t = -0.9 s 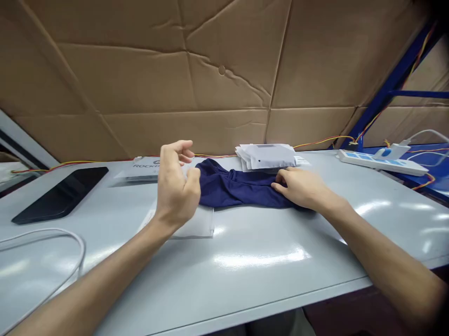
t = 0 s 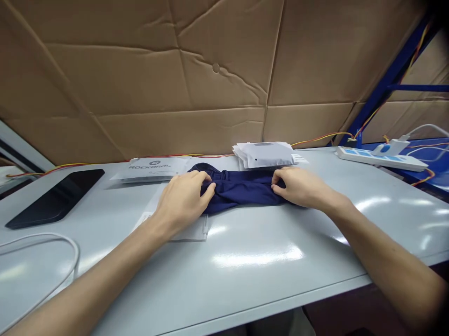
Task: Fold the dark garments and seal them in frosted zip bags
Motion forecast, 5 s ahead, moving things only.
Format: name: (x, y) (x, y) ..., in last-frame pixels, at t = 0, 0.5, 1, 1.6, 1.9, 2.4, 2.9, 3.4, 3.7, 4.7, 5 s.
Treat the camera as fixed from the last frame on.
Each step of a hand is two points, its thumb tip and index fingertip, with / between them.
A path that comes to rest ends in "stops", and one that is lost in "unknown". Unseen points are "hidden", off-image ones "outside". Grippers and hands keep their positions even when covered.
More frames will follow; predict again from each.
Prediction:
navy blue garment: (244, 189) (253, 199) (253, 200) (254, 224) (254, 226) (256, 224) (255, 226) (252, 226) (251, 236) (251, 233) (250, 232)
left hand: (213, 183)/(210, 185) (224, 190)/(204, 220) (228, 208)/(233, 192) (233, 241)/(239, 192) (226, 200)/(225, 196) (224, 197)/(224, 197) (225, 196)/(225, 201) (227, 197)/(223, 196) (223, 189)/(219, 195) (229, 202)/(226, 188) (229, 201)/(227, 185)
right hand: (276, 186)/(277, 189) (279, 187)/(283, 191) (271, 188)/(271, 182) (270, 201)/(268, 193) (275, 196)/(272, 193) (282, 190)/(280, 192) (279, 188)/(280, 189) (280, 187)/(280, 189) (277, 180)/(274, 181) (265, 187)/(266, 183) (265, 187)/(266, 182)

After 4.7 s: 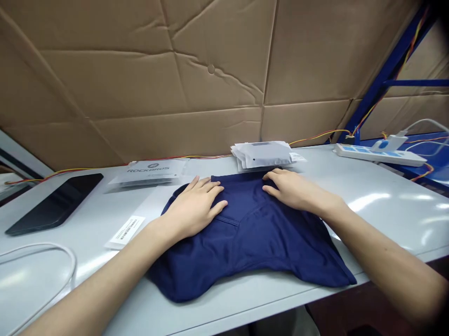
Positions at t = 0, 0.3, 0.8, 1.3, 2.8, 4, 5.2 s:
navy blue garment: (250, 233) (249, 232) (250, 231) (250, 230) (247, 238) (245, 209) (246, 207)
left hand: (227, 203)/(224, 189) (227, 202)/(226, 186) (226, 202)/(221, 186) (224, 202)/(219, 187) (222, 182)/(220, 193) (220, 188)/(220, 188) (220, 187)/(217, 187)
right hand: (263, 187)/(264, 183) (263, 187)/(264, 182) (266, 185)/(268, 177) (272, 179)/(275, 181) unknown

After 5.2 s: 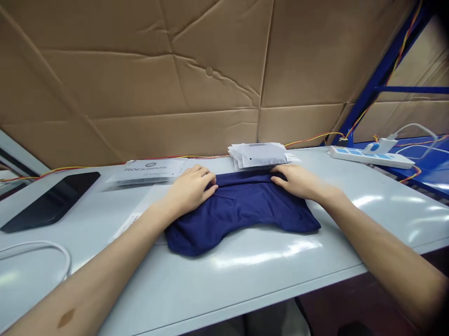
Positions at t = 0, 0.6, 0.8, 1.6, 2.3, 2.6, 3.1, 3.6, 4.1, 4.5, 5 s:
navy blue garment: (241, 206) (238, 206) (238, 200) (234, 192) (234, 193) (232, 193) (230, 193) (230, 193) (231, 195) (229, 192) (251, 190)
left hand: (216, 186)/(213, 186) (173, 254)/(181, 247) (175, 213)/(171, 215) (189, 184)/(184, 186) (192, 188)/(189, 170) (188, 186)/(186, 188) (184, 187)/(182, 192) (176, 180)/(172, 184) (180, 187)/(174, 190) (186, 173)/(181, 172) (237, 169)/(236, 166)
right hand: (272, 177)/(268, 174) (311, 231)/(304, 224) (302, 198)/(301, 198) (281, 181)/(280, 182) (279, 180)/(278, 181) (278, 180)/(278, 182) (278, 180)/(278, 182) (277, 180)/(278, 182) (277, 181)/(278, 182) (278, 180)/(277, 181) (274, 177)/(281, 174)

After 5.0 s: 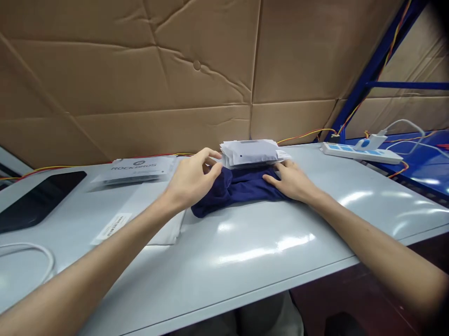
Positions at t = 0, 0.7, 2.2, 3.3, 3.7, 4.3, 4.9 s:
navy blue garment: (240, 188) (245, 187) (227, 196) (229, 206) (233, 208) (235, 212) (226, 213)
frosted zip bag with barcode label: (146, 211) (146, 211) (146, 211) (146, 211) (146, 211) (162, 206) (176, 193)
left hand: (224, 167)/(223, 164) (238, 187)/(228, 172) (218, 209)/(211, 183) (208, 193)/(214, 188) (197, 186)/(196, 184) (190, 205)/(199, 195) (203, 198)/(204, 197)
right hand: (264, 175)/(272, 171) (263, 176)/(262, 165) (213, 171)/(214, 155) (230, 185)/(228, 184) (233, 193)/(228, 183) (240, 199)/(237, 194) (235, 191)/(223, 195)

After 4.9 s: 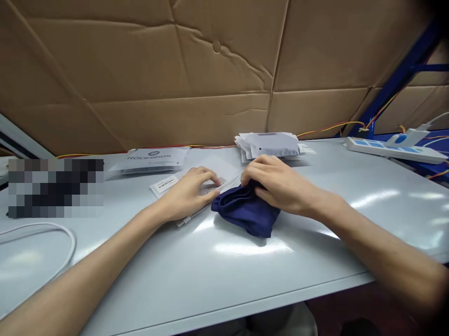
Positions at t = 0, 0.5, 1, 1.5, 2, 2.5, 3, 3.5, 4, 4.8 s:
navy blue garment: (248, 208) (233, 210) (230, 218) (227, 201) (226, 200) (235, 190) (218, 186) (219, 186) (224, 186) hidden
frosted zip bag with barcode label: (196, 184) (200, 183) (209, 176) (219, 167) (221, 165) (219, 164) (216, 163) (217, 165) (220, 170) (220, 177)
left hand: (222, 191)/(222, 190) (225, 185)/(224, 188) (228, 180)/(226, 183) (210, 183)/(207, 191) (205, 189)/(201, 196) (208, 184)/(206, 192) (196, 179)/(200, 181) (209, 195)/(195, 187) (206, 187)/(201, 188) (211, 210)/(232, 197)
right hand: (258, 185)/(244, 189) (241, 190)/(242, 200) (233, 198)/(228, 201) (239, 196)/(216, 185) (233, 199)/(216, 190) (225, 196)/(218, 184) (228, 187)/(224, 182) (239, 193)/(236, 172) (243, 182)/(243, 168) (260, 172)/(254, 169)

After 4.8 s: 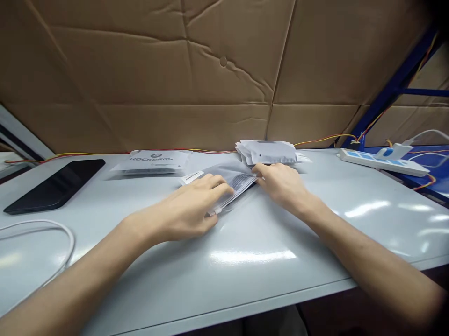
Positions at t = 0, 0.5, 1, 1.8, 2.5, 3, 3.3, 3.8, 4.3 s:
frosted zip bag with barcode label: (223, 181) (225, 184) (224, 185) (224, 189) (222, 209) (218, 227) (216, 226) (165, 160) (160, 160)
left hand: (213, 213)/(233, 200) (216, 200)/(222, 200) (221, 197)/(220, 198) (231, 212)/(230, 230) (237, 217)/(239, 192) (221, 185)/(223, 184) (208, 183)/(204, 183) (137, 137)/(133, 141) unknown
right hand: (260, 178)/(254, 175) (254, 182)/(243, 178) (229, 199)/(230, 198) (254, 174)/(255, 178) (251, 178)/(247, 178) (249, 180)/(247, 182) (250, 180)/(249, 184) (272, 154)/(271, 156) (271, 157)/(272, 151)

